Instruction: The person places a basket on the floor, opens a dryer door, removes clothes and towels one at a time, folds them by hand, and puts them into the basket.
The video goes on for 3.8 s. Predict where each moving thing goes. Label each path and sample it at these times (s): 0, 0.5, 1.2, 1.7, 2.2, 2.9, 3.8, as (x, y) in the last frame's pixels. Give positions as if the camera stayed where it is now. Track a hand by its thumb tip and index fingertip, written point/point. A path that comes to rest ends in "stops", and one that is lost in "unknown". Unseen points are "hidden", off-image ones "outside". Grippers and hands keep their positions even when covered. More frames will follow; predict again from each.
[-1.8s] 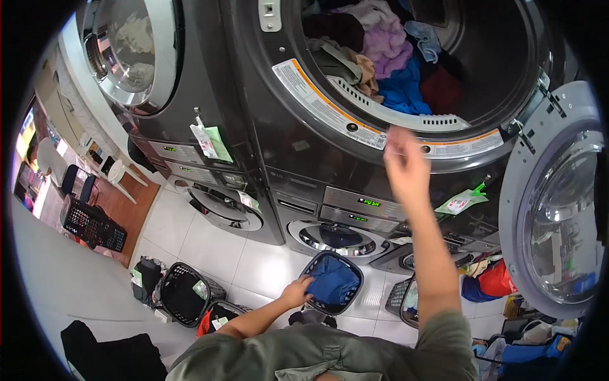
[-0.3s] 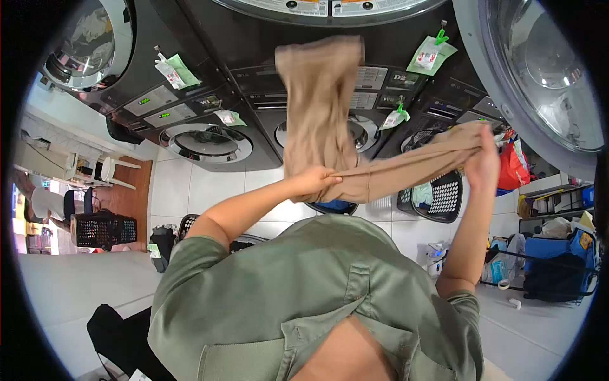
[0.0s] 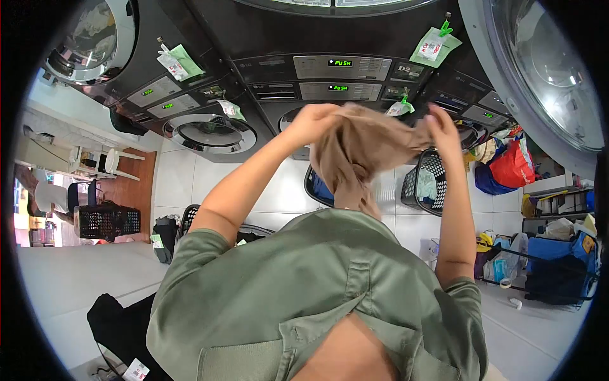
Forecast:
tan garment: (357, 148) (405, 146) (359, 148) (339, 182) (338, 160) (336, 169) (330, 164)
left hand: (342, 112)/(346, 110) (300, 166)/(306, 148) (200, 105)/(204, 95) (239, 159)/(254, 156) (190, 119)/(210, 114) (326, 160)/(330, 157) (280, 197)/(276, 187)
right hand: (426, 118)/(430, 103) (539, 97)/(529, 81) (528, 194)/(528, 180) (446, 184)/(439, 177) (496, 168)/(485, 160) (391, 182)/(388, 175) (322, 38)/(323, 29)

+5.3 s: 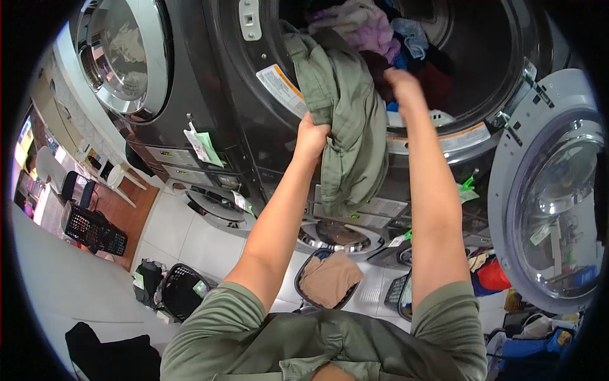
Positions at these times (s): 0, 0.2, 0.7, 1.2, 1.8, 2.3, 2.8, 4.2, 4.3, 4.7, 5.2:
olive green shorts: (347, 119) (351, 152) (373, 160) (415, 177) (328, 313) (358, 304) (348, 306) (336, 290) (354, 262) (325, 281) (325, 281)
small maroon cloth: (378, 71) (384, 179) (339, 301) (323, 334) (323, 334) (323, 334) hidden hidden hidden hidden hidden
navy garment: hidden hidden hidden hidden hidden hidden hidden hidden hidden (344, 85) (393, 61)
right hand: (393, 76)/(392, 70) (424, 156)/(417, 155) unknown

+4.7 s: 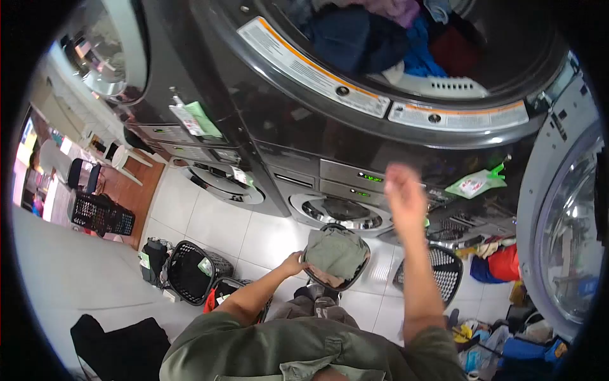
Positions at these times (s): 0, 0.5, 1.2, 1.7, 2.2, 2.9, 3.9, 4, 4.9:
navy garment: (352, 40) (414, 11) (492, 307) (397, 273) (336, 289) (344, 292) (354, 272) (348, 285) (335, 264)
left hand: (309, 265)/(302, 252) (322, 223)/(319, 208) (422, 225)/(427, 194) (298, 202)/(305, 189) (295, 289)/(316, 297) (250, 282)/(256, 283) (313, 308)/(312, 284) (333, 332)/(340, 314) (309, 280)/(312, 268)

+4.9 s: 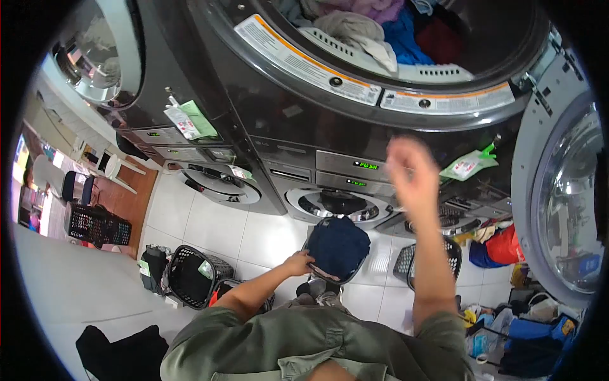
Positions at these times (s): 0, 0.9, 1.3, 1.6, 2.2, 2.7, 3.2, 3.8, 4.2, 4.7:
white garment: (360, 36) (346, 30) (529, 34) (466, 178) (392, 219) (325, 289) (354, 260) (352, 245) (336, 247) (336, 247)
left hand: (311, 273)/(313, 261) (387, 222)/(390, 201) (421, 125)/(390, 62) (393, 215)/(393, 168) (202, 177)/(245, 145) (240, 258)/(250, 260) (276, 222)/(277, 219) (345, 236)/(347, 231) (313, 271)/(317, 256) (302, 256)/(301, 248)
right hand: (388, 163)/(395, 151) (368, 6)/(365, 12) unknown

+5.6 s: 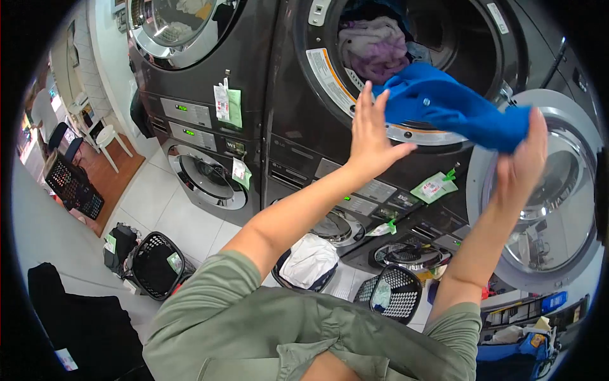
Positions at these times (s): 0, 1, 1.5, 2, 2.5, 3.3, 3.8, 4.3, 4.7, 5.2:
blue polo shirt: (442, 107) (370, 267) (335, 251) (323, 249) (329, 253) (309, 265) (313, 260) (309, 285) (314, 260) (308, 264)
left hand: (410, 144)/(387, 93) (357, 171)/(362, 167) (298, 165)/(301, 161) (281, 159)/(282, 157) (290, 243)/(292, 250) (272, 201)/(279, 200) (251, 172)/(256, 183) (319, 266)/(328, 261) (311, 237)/(315, 234) (293, 240)/(297, 225)
right hand: (537, 112)/(532, 105) (451, 305)/(444, 292) (418, 290)/(416, 290) (400, 301)/(408, 296) (385, 295)/(373, 293) (392, 289)/(383, 286) (432, 277)/(421, 274) (341, 287)/(348, 266) (353, 276)/(355, 270) (333, 297)/(337, 292)

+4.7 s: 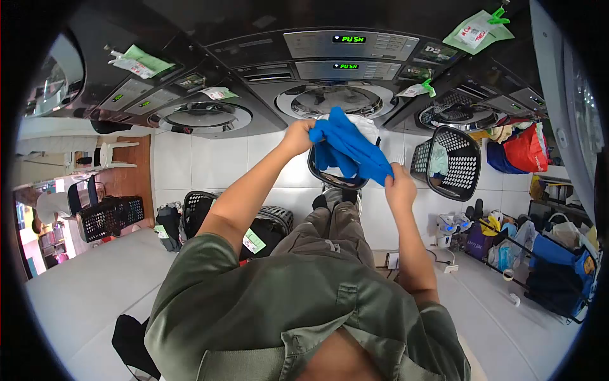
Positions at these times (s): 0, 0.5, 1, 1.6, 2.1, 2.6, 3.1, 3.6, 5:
turquoise blue T-shirt: hidden hidden hidden hidden hidden (514, 155) (463, 214) (345, 229) (323, 258)
left hand: (321, 138)/(324, 132) (302, 148)/(301, 126) unknown
right hand: (391, 177)/(393, 167) (376, 201)/(380, 191) unknown

